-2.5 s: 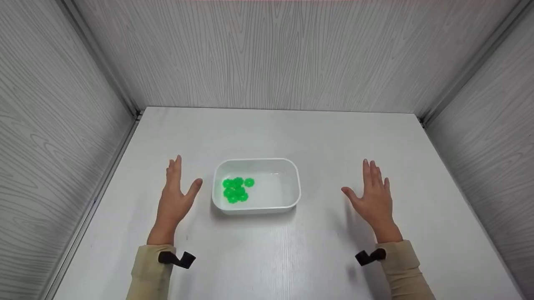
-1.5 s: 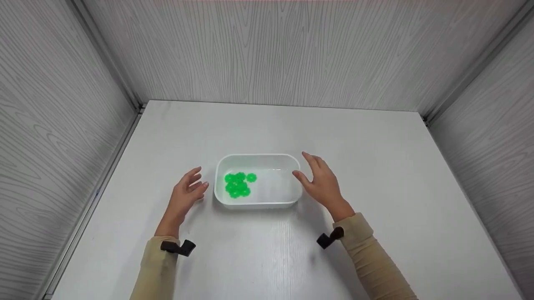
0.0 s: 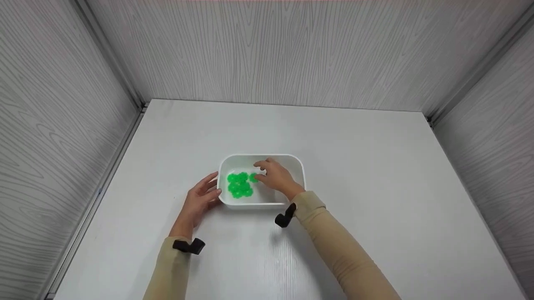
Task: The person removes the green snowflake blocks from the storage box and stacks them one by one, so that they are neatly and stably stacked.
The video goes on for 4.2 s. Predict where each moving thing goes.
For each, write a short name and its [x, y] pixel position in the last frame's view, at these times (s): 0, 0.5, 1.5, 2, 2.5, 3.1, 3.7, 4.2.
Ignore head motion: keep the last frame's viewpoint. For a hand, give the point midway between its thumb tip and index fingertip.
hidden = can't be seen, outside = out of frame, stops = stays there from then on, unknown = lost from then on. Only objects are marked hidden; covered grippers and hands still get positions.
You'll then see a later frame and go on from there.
green snowflake block: [254, 178] [253, 177] [254, 179] [253, 177] [257, 174] [268, 172] [293, 173] [316, 179]
right hand: [251, 167] [251, 173] [251, 176] [251, 174] [254, 171] [265, 169] [290, 170] [313, 176]

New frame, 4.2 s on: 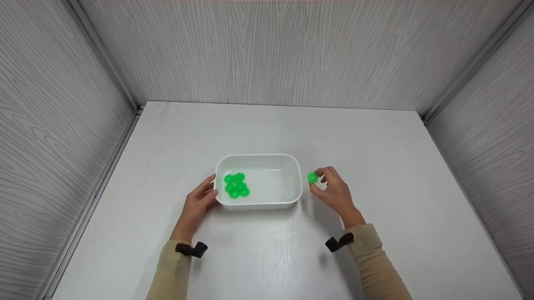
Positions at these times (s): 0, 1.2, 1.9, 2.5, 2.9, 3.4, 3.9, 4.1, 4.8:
green snowflake block: [312, 178] [329, 194] stops
right hand: [309, 175] [327, 191] [327, 189] [321, 181] [309, 175] [289, 171] [264, 171] [255, 173] [240, 179]

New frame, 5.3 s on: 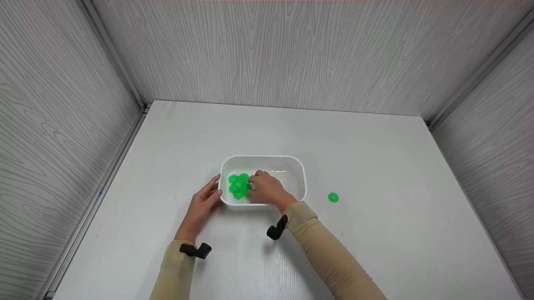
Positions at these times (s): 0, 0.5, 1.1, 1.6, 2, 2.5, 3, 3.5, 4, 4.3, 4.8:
green snowflake block: [244, 187] [245, 188] [245, 187] [246, 185] [250, 182] [259, 180] [270, 179] [285, 175] [301, 176] [313, 180] [329, 189]
right hand: [244, 184] [243, 186] [241, 185] [243, 182] [247, 180] [256, 178] [267, 176] [282, 173] [299, 173] [310, 177] [326, 186]

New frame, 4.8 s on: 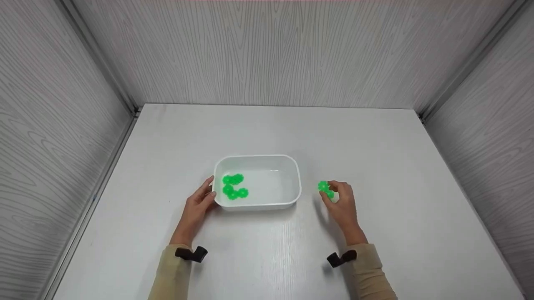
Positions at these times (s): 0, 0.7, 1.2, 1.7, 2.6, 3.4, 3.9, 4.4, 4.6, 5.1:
green snowflake block: [323, 186] [339, 193] [341, 196] [341, 198] hidden [340, 198] stops
right hand: [320, 183] [336, 191] [338, 194] [338, 193] [321, 182] [295, 175] [271, 171] [246, 172] [239, 171] [237, 180]

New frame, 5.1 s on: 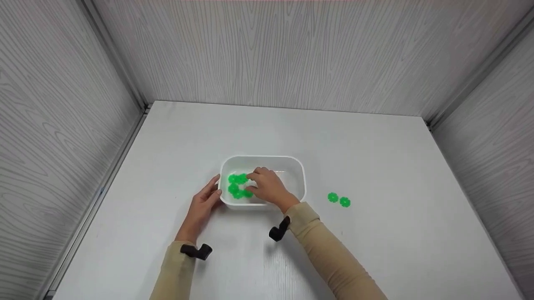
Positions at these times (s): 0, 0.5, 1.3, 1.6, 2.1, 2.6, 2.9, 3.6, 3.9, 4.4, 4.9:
green snowflake block: [248, 193] [248, 192] [248, 191] [248, 188] [251, 184] [256, 181] [262, 178] [280, 178] [288, 177] [301, 178] [313, 181]
right hand: [243, 179] [244, 189] [244, 189] [245, 185] [247, 180] [253, 178] [258, 176] [277, 174] [284, 173] [297, 174] [308, 177]

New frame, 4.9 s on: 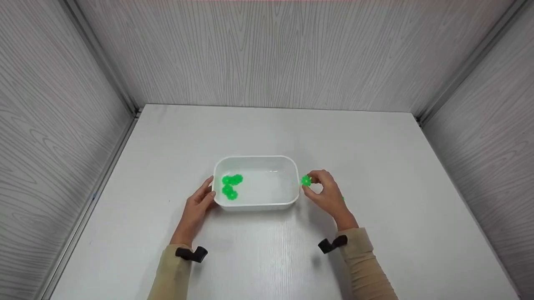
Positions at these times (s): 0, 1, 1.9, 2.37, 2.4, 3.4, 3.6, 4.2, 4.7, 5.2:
green snowflake block: [306, 181] [323, 191] [327, 193] [326, 193] [326, 193] [326, 194] [326, 194] [327, 194] [327, 194] [336, 197]
right hand: [301, 177] [319, 188] [323, 190] [322, 189] [322, 189] [322, 190] [322, 190] [323, 191] [324, 192] [332, 194]

